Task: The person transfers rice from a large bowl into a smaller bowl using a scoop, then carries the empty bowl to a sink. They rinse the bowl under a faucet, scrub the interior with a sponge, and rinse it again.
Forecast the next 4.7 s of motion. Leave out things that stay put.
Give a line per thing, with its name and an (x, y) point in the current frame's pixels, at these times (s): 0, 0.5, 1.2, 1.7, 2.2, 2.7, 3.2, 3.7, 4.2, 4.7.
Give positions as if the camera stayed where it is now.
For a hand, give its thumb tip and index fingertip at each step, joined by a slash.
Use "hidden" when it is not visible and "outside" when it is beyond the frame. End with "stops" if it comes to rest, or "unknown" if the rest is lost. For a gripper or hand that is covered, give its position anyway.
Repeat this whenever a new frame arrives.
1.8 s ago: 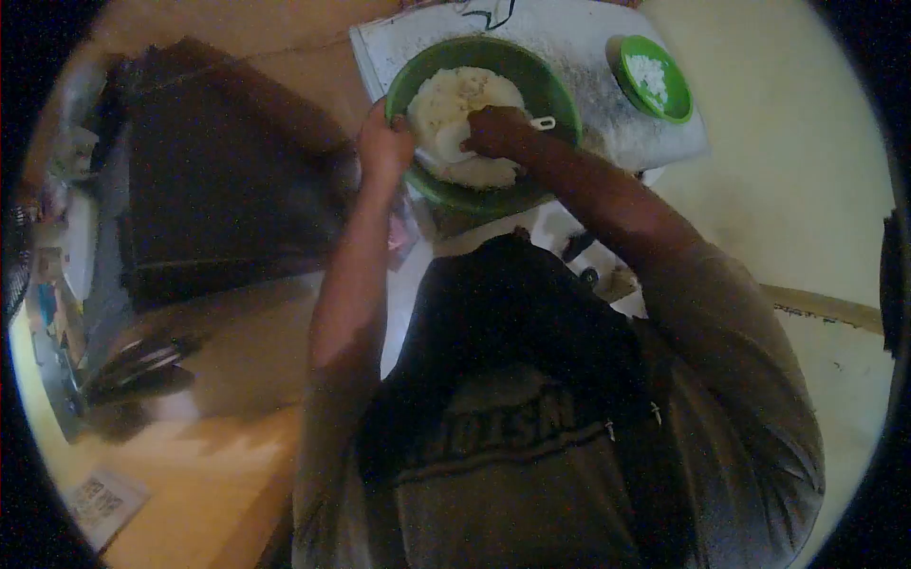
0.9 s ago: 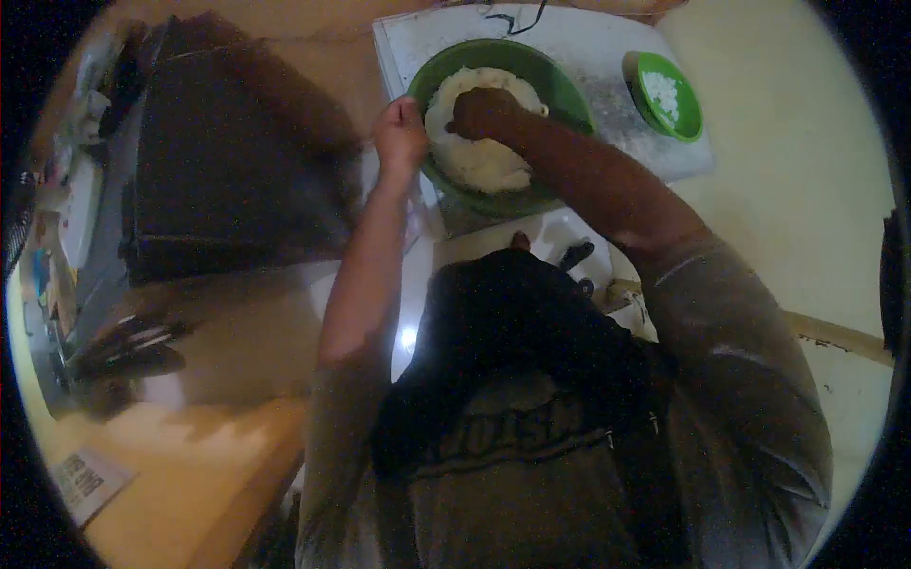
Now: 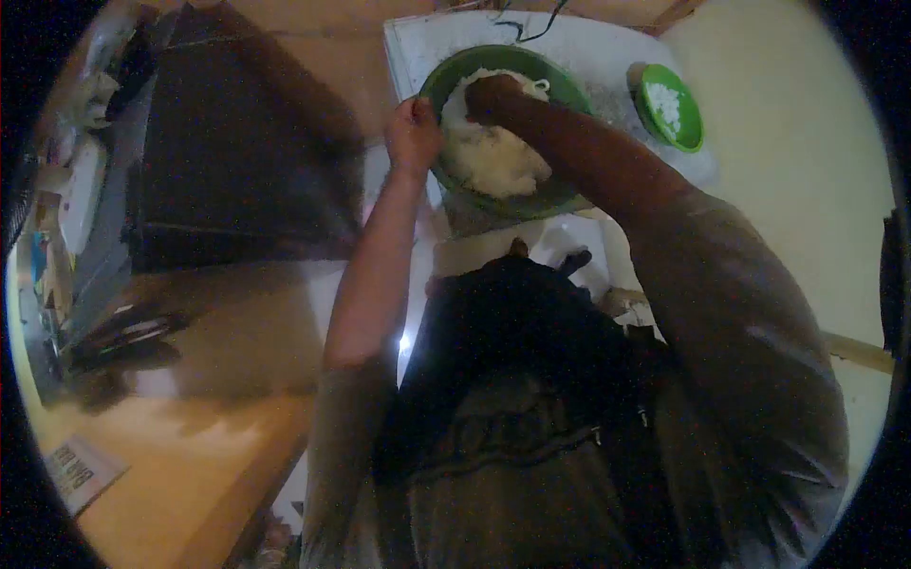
large green plastic bowl: (505, 131) (505, 132) (505, 130) (508, 129) (499, 118) (499, 113) (511, 113) (498, 112) stops
white plastic rice scoop: (477, 104) (488, 124) (483, 115) (477, 151) (520, 121) (554, 79) (515, 76) (493, 97) (532, 93) (522, 138)
large mound of white rice: (494, 137) (495, 134) (492, 136) (497, 128) (489, 120) (513, 109) (497, 117) (489, 123) (490, 124) (484, 132)
left hand: (428, 95)/(428, 98) (424, 101)/(418, 96) (420, 96)/(418, 99) (424, 94)/(422, 98) (416, 79)/(413, 83) (464, 127)/(456, 125) (468, 137)/(457, 123) (419, 117)/(407, 114) (426, 116)/(416, 103) (428, 118)/(416, 101)
right hand: (467, 123)/(483, 105) (480, 134)/(498, 121) (479, 119)/(475, 99) (476, 156)/(463, 142) (525, 131)/(498, 116) (555, 88)/(528, 66) (506, 80)/(508, 67) (476, 104)/(496, 98) (522, 87)/(522, 87) (506, 145)/(502, 134)

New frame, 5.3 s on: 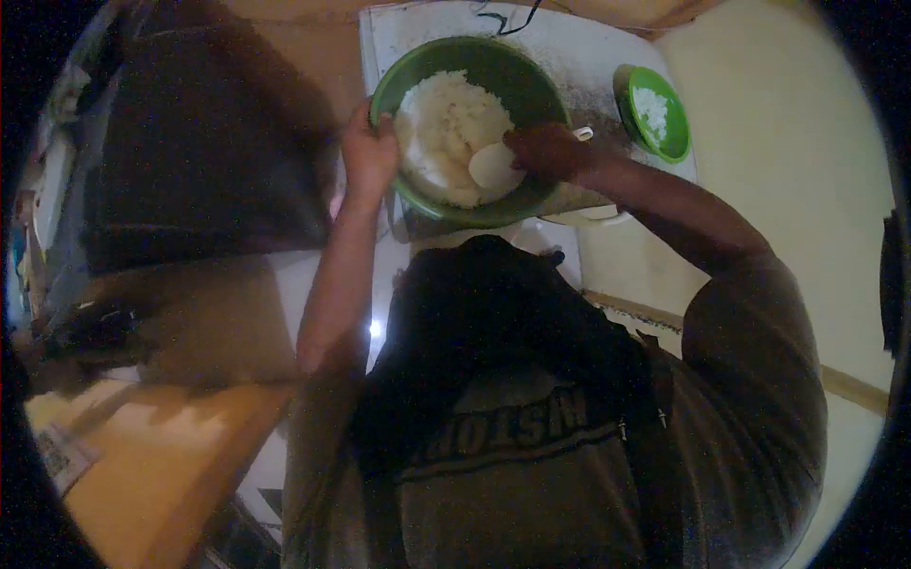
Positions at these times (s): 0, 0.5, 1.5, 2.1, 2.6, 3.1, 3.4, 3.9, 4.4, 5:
white plastic rice scoop: (514, 158) (513, 124) (453, 150) (473, 107) (472, 96) (458, 150) (481, 97) (455, 128) (485, 189) (471, 186)
large mound of white rice: (455, 138) (458, 135) (457, 139) (462, 140) (459, 138) (472, 139) (474, 143) (476, 152) (483, 153) (476, 150)
left hand: (385, 112)/(379, 97) (380, 114)/(375, 99) (387, 121)/(384, 104) (388, 110)/(379, 102) (386, 110)/(379, 106) (390, 109)/(382, 105) (393, 111)/(385, 103) (395, 110)/(387, 104) (406, 117)/(398, 105) (400, 116)/(398, 106)
right hand: (521, 164)/(509, 140) (513, 124)/(510, 108) (450, 149)/(462, 139) (474, 110)/(467, 94) (457, 102)/(465, 98) (469, 156)/(463, 150) (474, 111)/(473, 99) (445, 140)/(456, 137) (482, 203)/(461, 182) (477, 201)/(459, 187)

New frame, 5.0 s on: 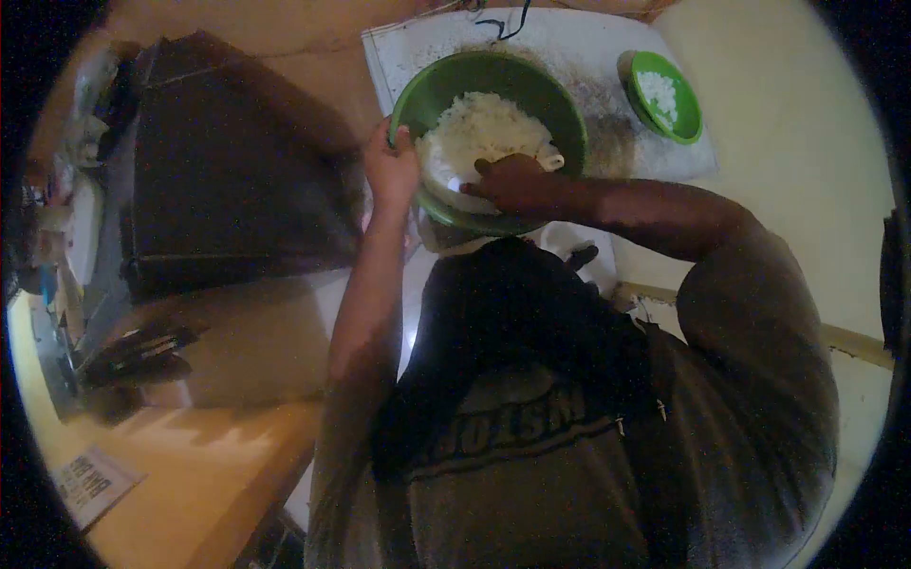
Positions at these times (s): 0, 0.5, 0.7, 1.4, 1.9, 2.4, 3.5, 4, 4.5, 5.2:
large green plastic bowl: (487, 141) (486, 141) (486, 139) (487, 135) (487, 132) (490, 133) (484, 120) (484, 137) (479, 137) (487, 139)
white plastic rice scoop: (481, 186) (487, 98) (460, 166) (521, 132) (498, 113) (518, 113) (528, 112) (527, 117) (507, 155) (492, 128)
large mound of white rice: (483, 151) (483, 151) (485, 150) (484, 145) (483, 142) (485, 141) (471, 129) (473, 142) (468, 142) (478, 148)
left hand: (402, 125)/(399, 116) (401, 125)/(398, 114) (399, 125)/(395, 116) (409, 117)/(402, 105) (406, 119)/(403, 110) (407, 120)/(403, 109) (413, 108)/(411, 94) (401, 126)/(400, 112) (397, 122)/(391, 109) (406, 120)/(401, 108)
right hand: (489, 200)/(470, 189) (479, 102)/(467, 95) (454, 172)/(452, 166) (520, 128)/(503, 109) (498, 107)/(490, 89) (515, 115)/(510, 109) (524, 115)/(511, 105) (530, 112)/(532, 109) (522, 173)/(524, 166) (490, 132)/(495, 111)

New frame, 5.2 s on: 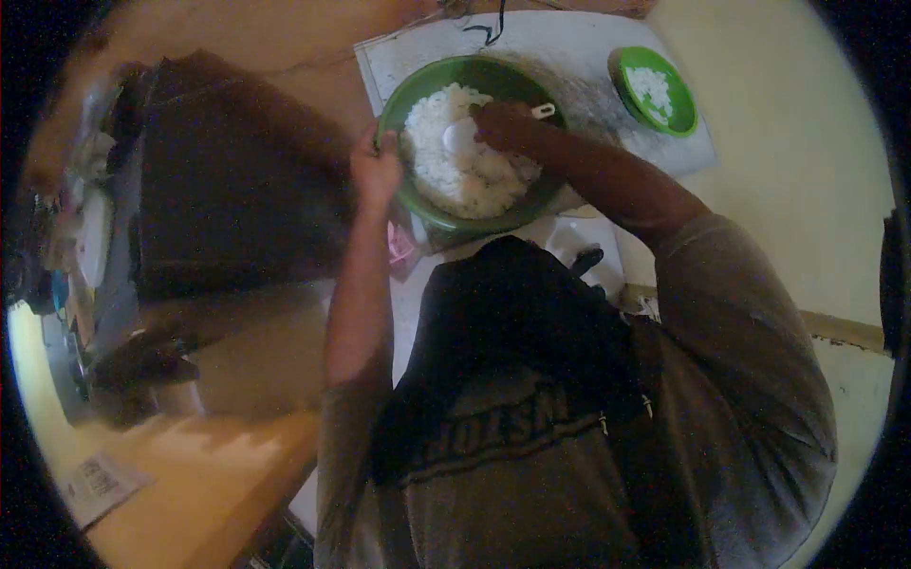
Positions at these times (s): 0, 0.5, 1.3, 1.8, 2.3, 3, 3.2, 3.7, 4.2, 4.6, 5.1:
white plastic rice scoop: (478, 132) (495, 132) (488, 173) (480, 137) (427, 143) (468, 101) (443, 128) (442, 111) (491, 179) (472, 130) (466, 155)
left hand: (391, 129)/(387, 118) (388, 126)/(383, 114) (392, 128)/(388, 117) (387, 119)/(390, 114) (370, 119)/(370, 116) (385, 116)/(381, 114) (385, 116)/(383, 116) (387, 119)/(389, 116) (388, 120)/(386, 116) (386, 127)/(385, 121) (389, 131)/(391, 132)
right hand: (476, 136)/(481, 116) (496, 136)/(499, 122) (488, 174)/(479, 163) (474, 137)/(468, 130) (432, 144)/(435, 141) (462, 94)/(465, 100) (458, 135)/(465, 131) (440, 118)/(442, 115) (493, 190)/(467, 181) (485, 137)/(453, 132) (463, 171)/(448, 165)

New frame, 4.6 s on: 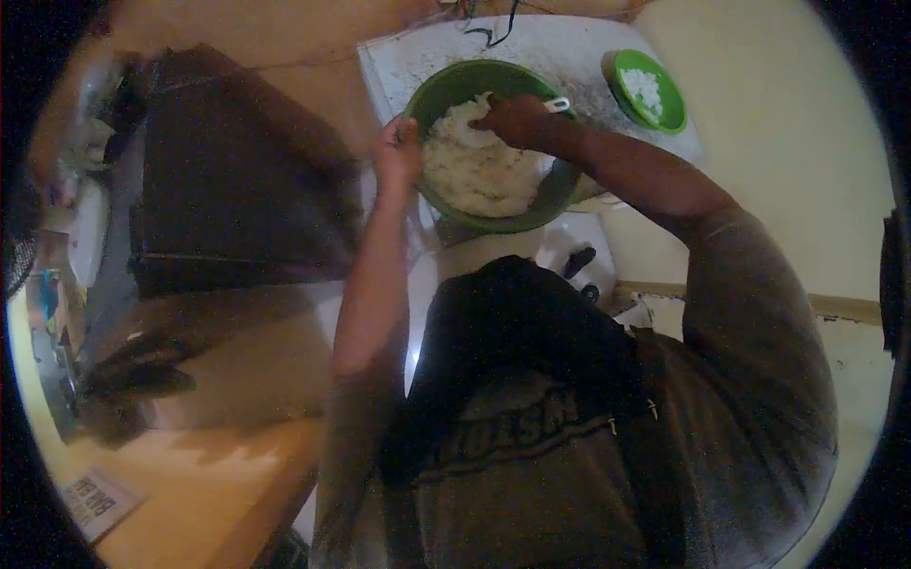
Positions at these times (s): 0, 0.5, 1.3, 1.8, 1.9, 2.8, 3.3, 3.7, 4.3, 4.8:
large green plastic bowl: (492, 145) (497, 148) (494, 149) (461, 158) (446, 169) (442, 172) (443, 171) (448, 172) (436, 184) (576, 82)
white plastic rice scoop: (492, 124) (486, 147) (580, 146) (647, 96) (633, 108) (625, 101) (617, 90) (642, 112) (665, 85) (710, 75)
large mound of white rice: (481, 159) (486, 158) (492, 155) (473, 158) (460, 170) (455, 168) (457, 167) (461, 168) (451, 179) (577, 77)
left hand: (414, 116)/(411, 111) (417, 120)/(416, 123) (413, 127)/(400, 126) (389, 139)/(373, 140) (382, 149)/(368, 155) (409, 207)/(405, 208) (412, 208)/(401, 217) (432, 224)/(416, 225) (448, 260)/(446, 251) (583, 174)/(579, 172)
right hand: (505, 130)/(474, 125) (484, 162)/(467, 156) (580, 166)/(573, 122) (645, 100)/(645, 99) (635, 114)/(636, 117) (632, 106)/(625, 94) (622, 99)/(611, 87) (650, 120)/(636, 111) (672, 90)/(668, 77) (715, 85)/(709, 75)

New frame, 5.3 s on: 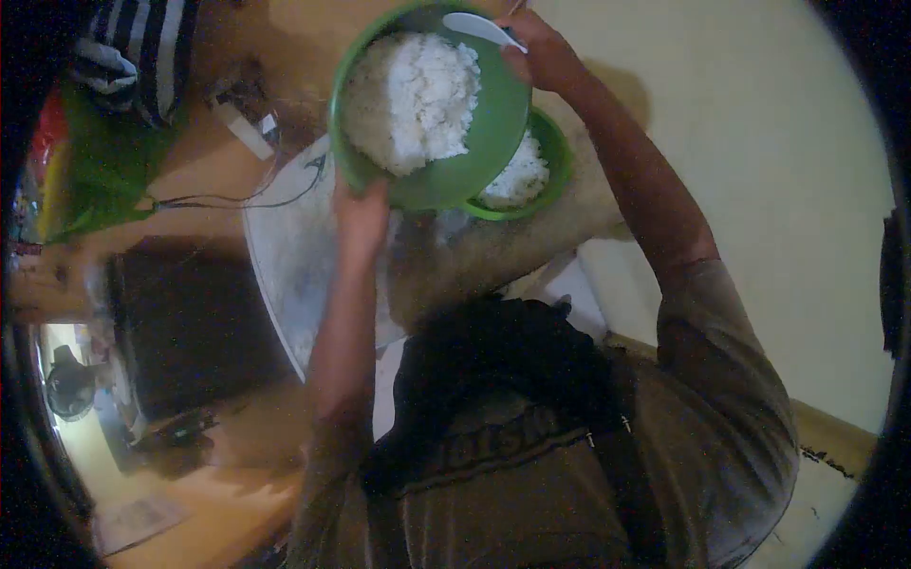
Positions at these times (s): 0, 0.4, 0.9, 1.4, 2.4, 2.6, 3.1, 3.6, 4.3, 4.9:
large green plastic bowl: (431, 107) (447, 110) (460, 105) (482, 102) (481, 105) (487, 113) (487, 110) (487, 106) (497, 99) (501, 100)
white plastic rice scoop: (491, 33) (513, 52) (525, 57) (514, 95) (511, 117) (509, 138) (485, 146) (502, 179) (536, 151) (491, 158)
large mound of white rice: (410, 102) (433, 98) (448, 98) (467, 94) (478, 126) (483, 139) (490, 140) (485, 134) (488, 148) (489, 146)
left hand: (377, 173)/(361, 150) (389, 146)/(378, 109) (382, 120)/(379, 115) (406, 100)/(403, 94) (411, 112)/(410, 99) (419, 120)/(415, 110) (411, 118)/(410, 92) (409, 119)/(409, 107) (416, 110)/(425, 79) (421, 113)/(428, 80)
right hand: (501, 39)/(494, 15) (519, 68)/(526, 50) (530, 77)/(538, 54) (521, 98)/(515, 88) (523, 130)/(506, 102) (523, 156)/(508, 125) (507, 164)/(479, 135) (528, 191)/(498, 172) (544, 163)/(535, 141) (511, 170)/(481, 151)

